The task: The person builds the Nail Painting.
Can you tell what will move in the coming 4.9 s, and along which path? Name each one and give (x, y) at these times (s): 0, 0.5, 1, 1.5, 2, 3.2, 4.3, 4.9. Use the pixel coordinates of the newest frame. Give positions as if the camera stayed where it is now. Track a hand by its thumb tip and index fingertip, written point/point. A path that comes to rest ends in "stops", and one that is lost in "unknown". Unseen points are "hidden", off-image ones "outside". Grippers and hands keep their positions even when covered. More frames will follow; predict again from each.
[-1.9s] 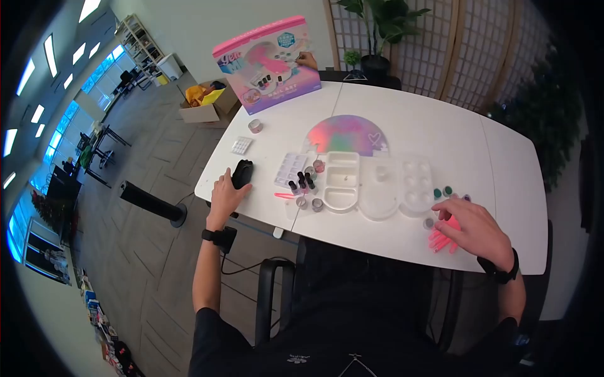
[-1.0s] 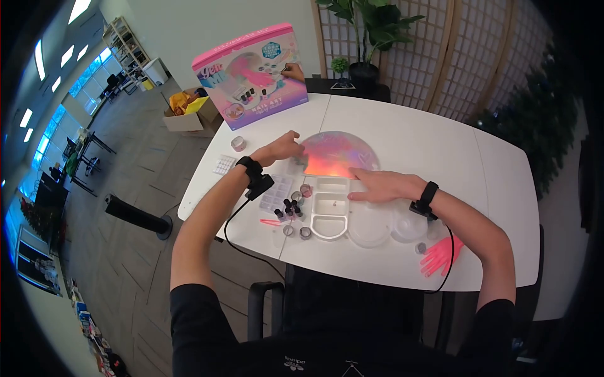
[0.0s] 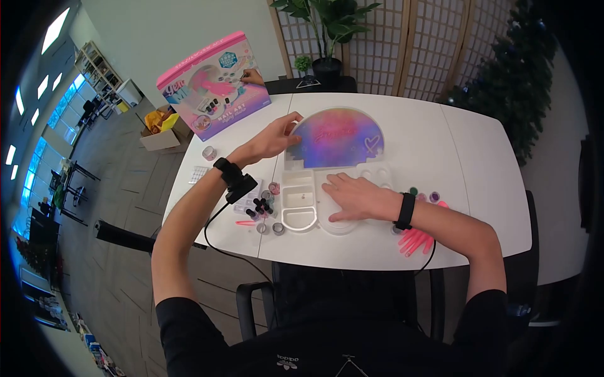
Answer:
holographic lid of nail station: (336, 138) (334, 146) (334, 151) stops
purple glitter pot: (434, 197) (434, 197) (434, 197) (434, 197) hidden (401, 175) (365, 174) (365, 174)
left hand: (300, 140)/(303, 132) (295, 153)/(305, 138) (333, 125)/(330, 138) (339, 133)/(338, 147) (325, 132)/(330, 119) (364, 239)/(375, 228) (362, 243)/(372, 235) (361, 243)/(371, 235)
right hand: (334, 217)/(333, 191) (332, 219)/(331, 190) (332, 218)/(330, 188) (333, 218)/(329, 187) (368, 189)/(366, 171) (403, 180)/(400, 176) (370, 179)/(367, 174) (385, 176)/(380, 166)

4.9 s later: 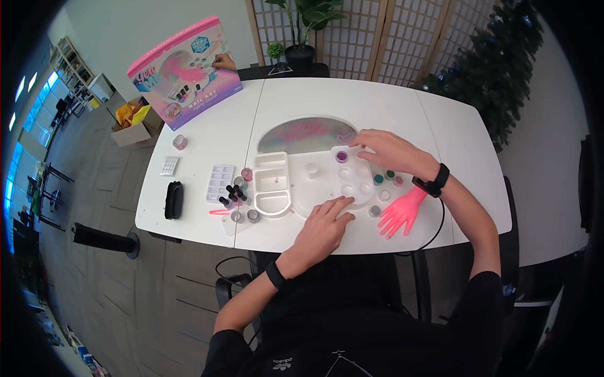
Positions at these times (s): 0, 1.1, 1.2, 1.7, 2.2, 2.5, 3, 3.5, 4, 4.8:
green glitter pot: (390, 174) (358, 155) stops
pink glitter pot: (398, 180) (398, 180) (398, 180) (398, 179) (379, 176) (365, 174) (340, 171) (343, 172) stops
teal glitter pot: (378, 179) (378, 179) (378, 179) (378, 179) (378, 179) (378, 179) (378, 179) (378, 179) (378, 179) (367, 168)
right hand: (362, 157)/(356, 148) (363, 160)/(362, 153) (364, 160)/(363, 155) (401, 183)/(404, 176) (356, 170)/(371, 169) (339, 171)/(357, 169) (342, 173)/(346, 165) (344, 174)/(349, 164) (369, 170)/(369, 162) (374, 175)/(373, 164)

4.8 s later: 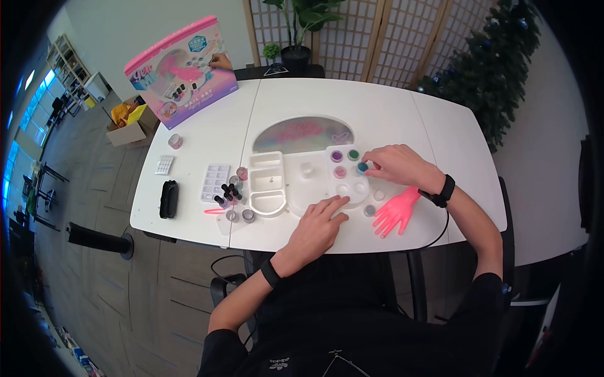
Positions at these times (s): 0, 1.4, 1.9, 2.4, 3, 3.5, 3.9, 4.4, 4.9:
silver glitter pot: (369, 210) (369, 210) (373, 210) (346, 187) stops
white glitter pot: (378, 195) (380, 195) (378, 194) (380, 186) (361, 186) stops
left hand: (334, 226)/(344, 219) (337, 191)/(344, 173) (368, 215)/(370, 202) (346, 196)/(344, 181) (344, 194)/(342, 184) (345, 194)/(341, 185) (333, 201)/(334, 185) (227, 224)/(226, 214) (228, 230)/(225, 217)
right hand: (369, 174)/(368, 163) (387, 194)/(389, 189) (383, 200)/(384, 191) (383, 192)/(382, 182) (366, 191)/(364, 180) (366, 192)/(364, 183) (367, 193)/(362, 182) (337, 237)/(333, 220) (303, 255)/(299, 250)

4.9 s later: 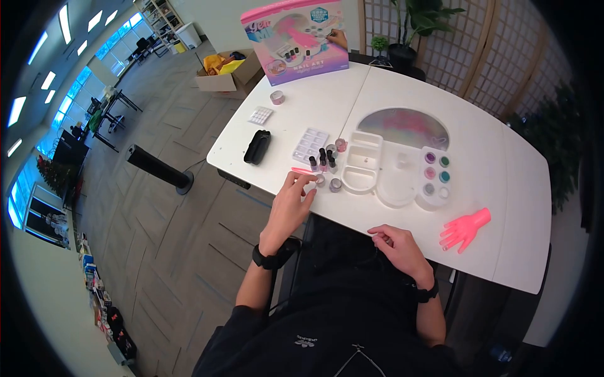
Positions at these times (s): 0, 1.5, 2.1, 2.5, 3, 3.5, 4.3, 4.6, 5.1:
light blue nail polish bottle: (322, 152) hidden (324, 152) (338, 147) (361, 171) (359, 175) (359, 172) (359, 170) (361, 199)
left hand: (314, 191)/(315, 178) (333, 157)/(333, 144) (328, 155)/(327, 150) (335, 138)/(331, 135) (361, 169)/(359, 165) (357, 167)/(357, 158) (335, 164)/(337, 155) (357, 176)/(358, 167) (359, 205)/(361, 193)
right hand: (375, 238)/(371, 233) (381, 229)/(376, 229) stops

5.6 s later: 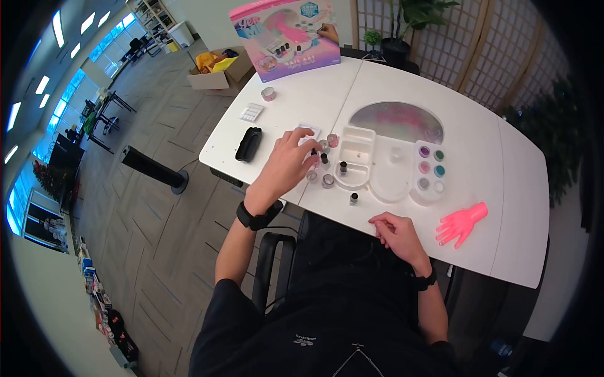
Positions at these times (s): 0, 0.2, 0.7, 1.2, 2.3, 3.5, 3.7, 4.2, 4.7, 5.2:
light blue nail polish bottle: (354, 199) (354, 199) (354, 199) (354, 199) (354, 199) (370, 205) (392, 209) (403, 215) stops
bright pink nail polish bottle: (314, 158) (313, 158) (309, 152) (370, 198) (354, 170) stops
light pink nail polish bottle: hidden hidden (306, 148) (360, 202) (334, 195) (346, 196) stops
pale glitter nail polish bottle: (324, 160) (324, 160) (324, 160) (324, 160) (324, 160) (324, 160) (324, 160) (323, 159) (345, 148) (365, 170)
left hand: (315, 159)/(318, 150) (313, 162)/(317, 153) (304, 152)/(309, 143) (352, 201)/(361, 190) (334, 201)/(338, 191) (345, 202)/(349, 190) (346, 201)/(351, 186) (320, 163)/(321, 152) (345, 151)/(345, 142) (364, 174)/(365, 166)
right hand: (376, 224)/(369, 224) (376, 223)/(369, 223) (375, 224)/(370, 223) (374, 211)/(369, 194) (355, 176)/(360, 171) (373, 216)/(376, 205) (393, 219)/(397, 209) (402, 225)/(408, 214) (401, 228)/(414, 213) (402, 225)/(409, 216)

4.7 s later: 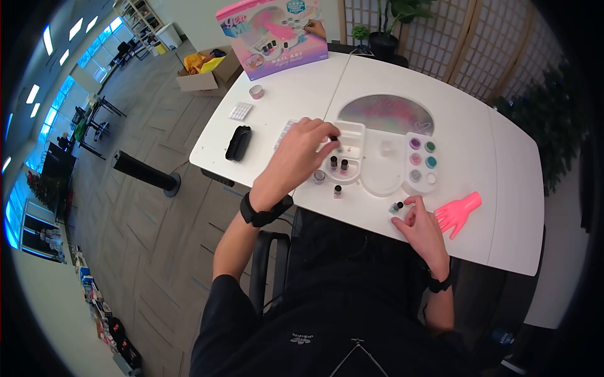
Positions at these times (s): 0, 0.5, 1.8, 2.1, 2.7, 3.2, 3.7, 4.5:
pale glitter nail polish bottle: (334, 142) (356, 164) stops
clear jar of blue decorations: (312, 141) (312, 141) (312, 141) (313, 141) (360, 209) (365, 211) (370, 215) (373, 217)
left hand: (334, 146)/(335, 136) (355, 168)/(355, 160) (306, 149)/(310, 141) (308, 148)/(310, 143) (350, 227)/(353, 216) (355, 224)/(360, 213) (364, 228)/(361, 223) (364, 230)/(365, 223)
right hand: (395, 221)/(407, 205) (395, 217)/(402, 208) (375, 247)/(380, 243) (376, 243)/(382, 240) (365, 222)/(360, 210) (365, 219)/(363, 225) (375, 215)/(369, 217) (375, 221)/(373, 222)

